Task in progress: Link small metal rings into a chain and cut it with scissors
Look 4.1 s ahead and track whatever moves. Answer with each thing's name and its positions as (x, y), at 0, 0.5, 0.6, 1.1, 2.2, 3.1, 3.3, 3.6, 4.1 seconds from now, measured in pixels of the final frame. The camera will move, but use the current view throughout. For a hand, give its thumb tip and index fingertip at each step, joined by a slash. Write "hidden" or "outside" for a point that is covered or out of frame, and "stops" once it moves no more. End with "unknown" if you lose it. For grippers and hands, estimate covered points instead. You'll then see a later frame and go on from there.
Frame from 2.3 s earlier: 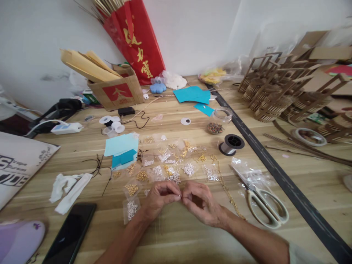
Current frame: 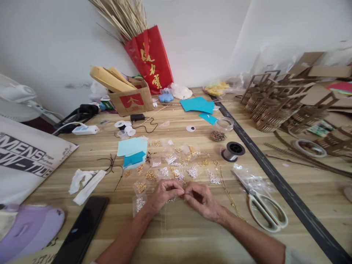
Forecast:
thin silver ring chain: (176, 197) (179, 195) (181, 195) (181, 193) (183, 192) (185, 198) stops
left hand: (184, 192)/(183, 197) (182, 186)/(180, 191) (181, 184)/(179, 189) (179, 184)/(178, 187) (183, 187)/(185, 189) (188, 192)/(189, 195) (189, 193)/(189, 195) (188, 191)/(188, 193) (189, 194)/(190, 190)
right hand: (186, 197)/(188, 201) (187, 190)/(189, 194) (188, 189)/(189, 193) (190, 186)/(191, 187) (186, 190)/(188, 194) (187, 186)/(190, 191) stops

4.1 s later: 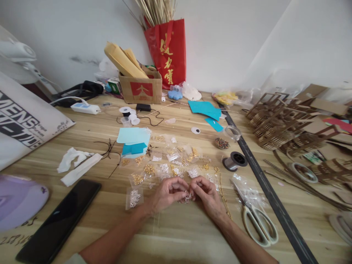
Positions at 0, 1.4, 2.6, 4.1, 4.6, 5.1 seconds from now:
thin silver ring chain: (188, 197) (189, 196) (185, 195) (189, 195) (189, 195) (184, 187)
left hand: (191, 195)/(191, 191) (189, 197)/(189, 198) (188, 188)/(182, 187) (191, 191)/(191, 195) (191, 193)/(191, 197) (184, 186)/(184, 189)
right hand: (192, 185)/(192, 191) (191, 186)/(192, 192) (194, 183)/(193, 189) (195, 182)/(194, 189) (193, 184)/(190, 189) (188, 184)/(185, 181)

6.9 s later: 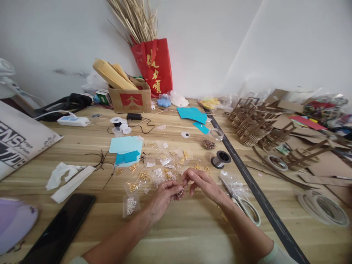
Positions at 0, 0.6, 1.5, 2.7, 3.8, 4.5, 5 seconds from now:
thin silver ring chain: (181, 192) (179, 192) (178, 188) (179, 186) (181, 189) (182, 196) (183, 200)
left hand: (186, 187)/(183, 191) (183, 186)/(182, 190) (179, 184)/(179, 187) (177, 181)/(177, 184) (183, 189)/(183, 191) (183, 190)/(190, 194) (186, 194)/(192, 202)
right hand: (189, 172)/(183, 183) (183, 186)/(184, 186) (184, 183)/(183, 189) (184, 183)/(184, 186) (181, 185)/(184, 190) (182, 181)/(185, 187) (179, 185)/(182, 191)

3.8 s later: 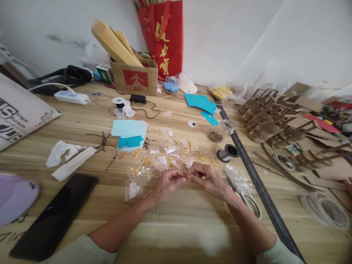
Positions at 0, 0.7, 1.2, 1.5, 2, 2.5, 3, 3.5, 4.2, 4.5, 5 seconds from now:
thin silver ring chain: (186, 180) (187, 187) (188, 190) (187, 191) (188, 189) (188, 188) (189, 187) (189, 188) (188, 182) (186, 179) (184, 178)
left hand: (188, 179)/(188, 182) (189, 180)/(196, 185) (192, 185)/(197, 194) (191, 185)/(197, 193) (193, 188)/(197, 193) (190, 182)/(197, 189) (191, 185)/(198, 187) (194, 186)/(199, 186) (190, 178)/(194, 182) (187, 178)/(188, 182) (186, 178)/(185, 182)
right hand: (186, 176)/(189, 180) (188, 172)/(190, 178) (185, 175)/(187, 181) (183, 175)/(186, 181) (184, 174)/(187, 180) (185, 173)/(187, 178) (186, 171)/(187, 177) (186, 171)/(187, 176) (189, 172)/(189, 177) (188, 175)/(188, 179) (187, 176)/(185, 174)

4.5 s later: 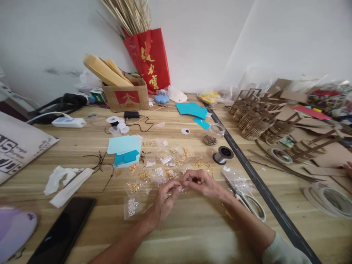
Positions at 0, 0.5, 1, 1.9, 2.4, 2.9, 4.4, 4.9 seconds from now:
thin silver ring chain: (182, 188) (180, 188) (180, 188) (177, 190) (178, 189) (178, 188) (165, 195) (166, 195)
left hand: (183, 187)/(185, 191) (182, 187)/(182, 191) (181, 185)/(182, 188) (178, 182)/(178, 186) (178, 182)/(179, 186) (179, 181)/(178, 185) (214, 233)/(210, 251) unknown
right hand: (182, 184)/(185, 188) (182, 185)/(181, 183) (179, 189)/(178, 191) (181, 185)/(178, 184) (179, 185)/(179, 188) (180, 181)/(182, 187) (183, 178)/(186, 184) (182, 177)/(186, 183)

